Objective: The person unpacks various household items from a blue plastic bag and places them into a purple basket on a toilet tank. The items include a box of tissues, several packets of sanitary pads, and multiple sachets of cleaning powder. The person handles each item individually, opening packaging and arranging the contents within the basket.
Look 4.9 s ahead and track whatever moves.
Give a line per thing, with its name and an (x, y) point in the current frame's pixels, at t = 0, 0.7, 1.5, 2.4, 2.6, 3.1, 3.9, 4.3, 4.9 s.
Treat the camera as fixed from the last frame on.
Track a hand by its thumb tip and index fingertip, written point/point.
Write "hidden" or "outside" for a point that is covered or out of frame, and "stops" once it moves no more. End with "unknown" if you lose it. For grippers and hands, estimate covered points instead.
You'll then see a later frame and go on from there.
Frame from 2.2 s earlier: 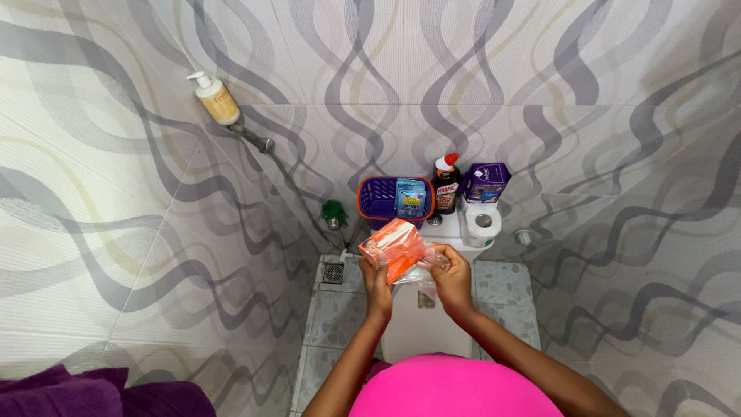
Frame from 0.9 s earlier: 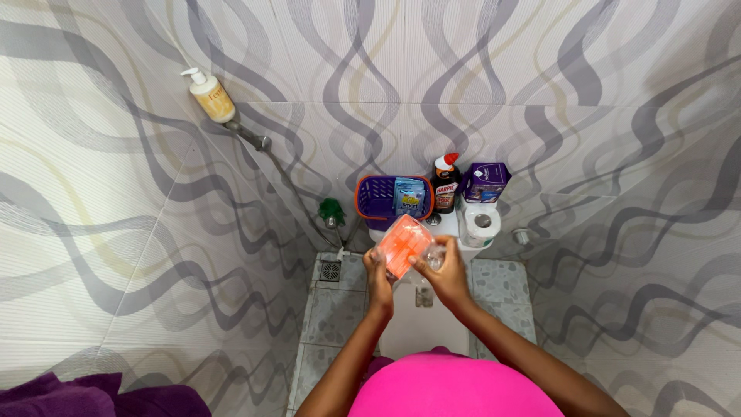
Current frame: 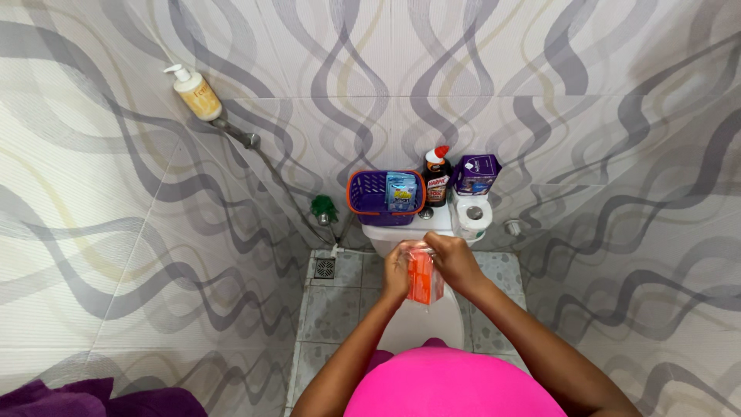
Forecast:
orange soap box: (418, 279) (423, 280) (423, 268) (418, 241) (420, 249) (417, 262) (426, 286) (420, 281) (406, 283)
orange soap box: (431, 281) (431, 284) (433, 276) (402, 241) (402, 246) (398, 256) (405, 282) (400, 278) (387, 284)
clear plastic wrapper: (421, 264) (426, 265) (419, 250) (427, 231) (413, 230) (427, 229) (417, 252) (411, 248) (399, 252)
left hand: (408, 247)/(421, 245) (412, 246)/(426, 247) (390, 238)/(417, 236) (412, 243)/(394, 228) (406, 242)/(418, 242) (391, 246)/(418, 254) (400, 254)/(429, 256) (388, 252)/(416, 250) (380, 259)/(406, 256)
right hand: (427, 252)/(430, 247) (420, 244)/(424, 239) (416, 257)/(428, 224) (429, 247)/(444, 262) (448, 240)/(448, 263) (466, 219)/(464, 225) (438, 241)/(436, 246) (431, 254)/(429, 250) (425, 251)/(423, 253)

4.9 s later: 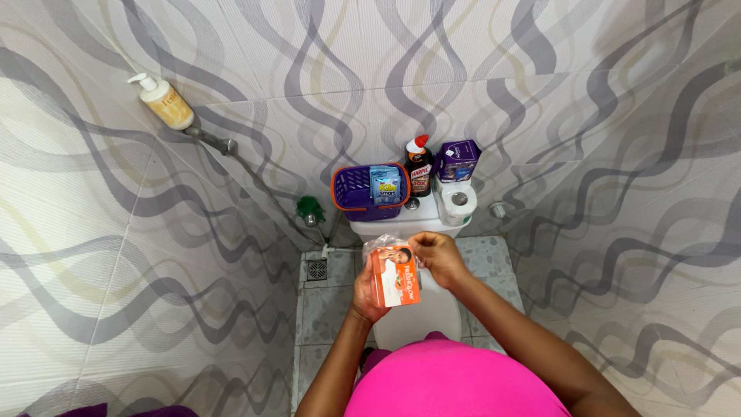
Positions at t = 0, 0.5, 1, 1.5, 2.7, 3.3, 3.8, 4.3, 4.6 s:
orange soap box: (397, 277) (395, 261) (416, 247) (443, 237) (469, 186) stops
orange soap box: (379, 280) (375, 269) (396, 259) (425, 251) (422, 259) (428, 254) (442, 242) (451, 248) (451, 255)
clear plastic wrapper: (388, 247) (370, 228) (382, 224) (406, 218) (420, 248) (428, 243) (444, 218) (447, 220) (428, 227)
left hand: (369, 256)/(395, 250) (357, 255)/(387, 240) (378, 246)/(400, 228) (408, 236)/(423, 220) (404, 245)/(418, 241) (407, 236)/(429, 238) (420, 230)/(443, 217) (425, 232)/(443, 222) (418, 236)/(428, 231)
right hand: (413, 243)/(411, 245) (397, 268)/(407, 248) (418, 263)/(418, 235) (448, 250)/(446, 224) (472, 202)/(476, 171) (472, 195)/(488, 169) (472, 230)/(483, 219) (446, 259)/(451, 232) (452, 263)/(447, 237)

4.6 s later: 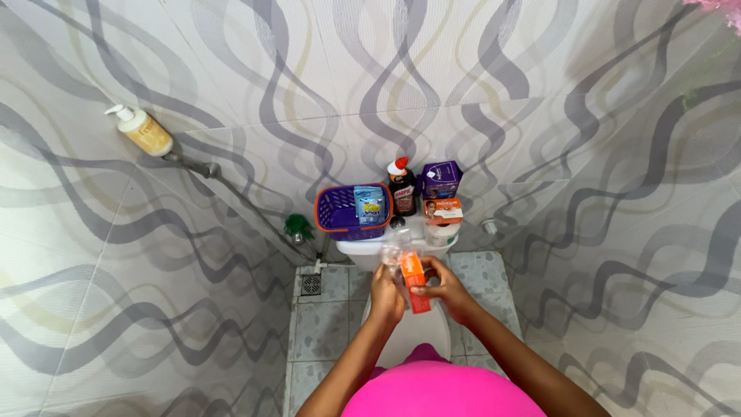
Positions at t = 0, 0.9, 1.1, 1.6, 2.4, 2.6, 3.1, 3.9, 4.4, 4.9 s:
orange soap box: (415, 283) (483, 206) (468, 200) (455, 199) (443, 194) (443, 194) (443, 194) hidden hidden hidden
clear plastic wrapper: (398, 251) (374, 290) (382, 294) (390, 302) (406, 282) (393, 283) (328, 343) outside outside outside
left hand: (388, 260)/(399, 255) (358, 283)/(364, 286) (369, 286)/(374, 290) (376, 291)/(387, 296) (391, 268)/(408, 269) (393, 280)/(387, 273) (304, 407)/(297, 386) outside outside outside
right hand: (415, 292)/(413, 263) (484, 224)/(497, 190) (466, 215)/(478, 184) (453, 209)/(469, 178) (453, 222)/(443, 219) (433, 272)/(408, 253) (327, 407)/(310, 411) outside outside outside

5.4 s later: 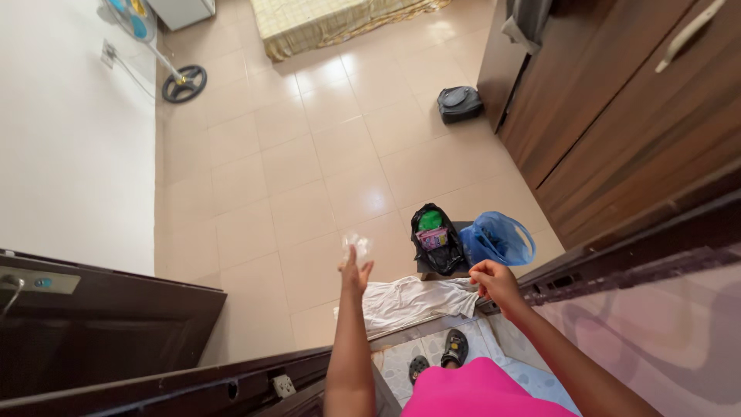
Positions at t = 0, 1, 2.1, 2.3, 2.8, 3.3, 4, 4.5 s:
clear plastic wrapper: (355, 246) (286, 212) (286, 212) (286, 212) (286, 212) (286, 212) (286, 212) hidden
strip of pink detergent sachets: (433, 239) (433, 239) (339, 135) (343, 136) hidden hidden outside hidden
left hand: (351, 243)/(343, 256) (373, 240)/(376, 240) (362, 240)/(362, 239) (371, 238)/(370, 236) (360, 210)/(369, 194) (396, 268)/(387, 247) outside outside
right hand: (473, 273)/(472, 275) (419, 220)/(418, 219) (388, 214)/(388, 208) (393, 215)/(398, 211) (401, 222)/(401, 209) (427, 285)/(434, 281) outside unknown

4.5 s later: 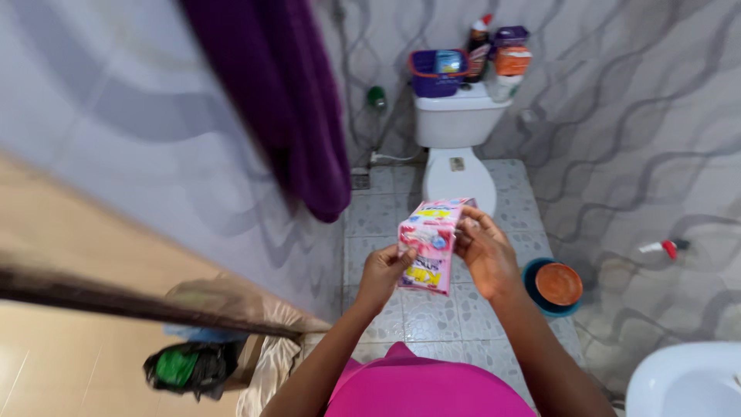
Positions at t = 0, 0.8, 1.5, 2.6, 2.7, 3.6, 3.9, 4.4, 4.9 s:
strip of pink detergent sachets: (430, 246) (483, 154) (523, 87) (514, 76) (505, 69) (474, 64) (475, 59) (497, 52) (497, 34)
left hand: (414, 251)/(421, 255) (477, 133)/(488, 135) (538, 73)/(530, 85) (501, 87)/(496, 90) (494, 76)/(494, 78) (459, 71)/(461, 77) (466, 70)/(466, 73) (483, 70)/(484, 69) (485, 48)/(484, 52)
right hand: (469, 222)/(462, 210) (508, 148)/(502, 139) (552, 64)/(537, 72) (510, 84)/(512, 83) (499, 76)/(504, 76) (469, 67)/(478, 69) (476, 63)/(479, 66) (495, 65)/(491, 64) (499, 47)/(497, 46)

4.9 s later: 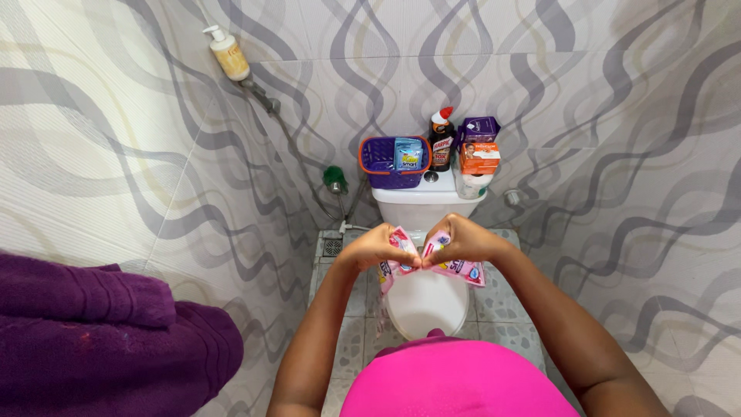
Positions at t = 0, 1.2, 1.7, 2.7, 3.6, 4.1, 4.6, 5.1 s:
strip of pink detergent sachets: (424, 259) (434, 217) (415, 265) (424, 265) (421, 269) (430, 275) (426, 265) (419, 279)
left hand: (414, 262)/(416, 259) (408, 233)/(412, 222) (422, 238)/(426, 241) (421, 232)/(420, 242) (424, 244)/(427, 250) (428, 279)/(431, 269) (420, 264)/(421, 256) (421, 284)/(419, 277)
right hand: (429, 269)/(429, 263) (459, 178)/(453, 177) (448, 208)/(450, 198) (423, 242)/(430, 247) (428, 249)/(440, 249) (444, 277)/(450, 266) (432, 262)/(435, 258) (437, 285)/(437, 275)

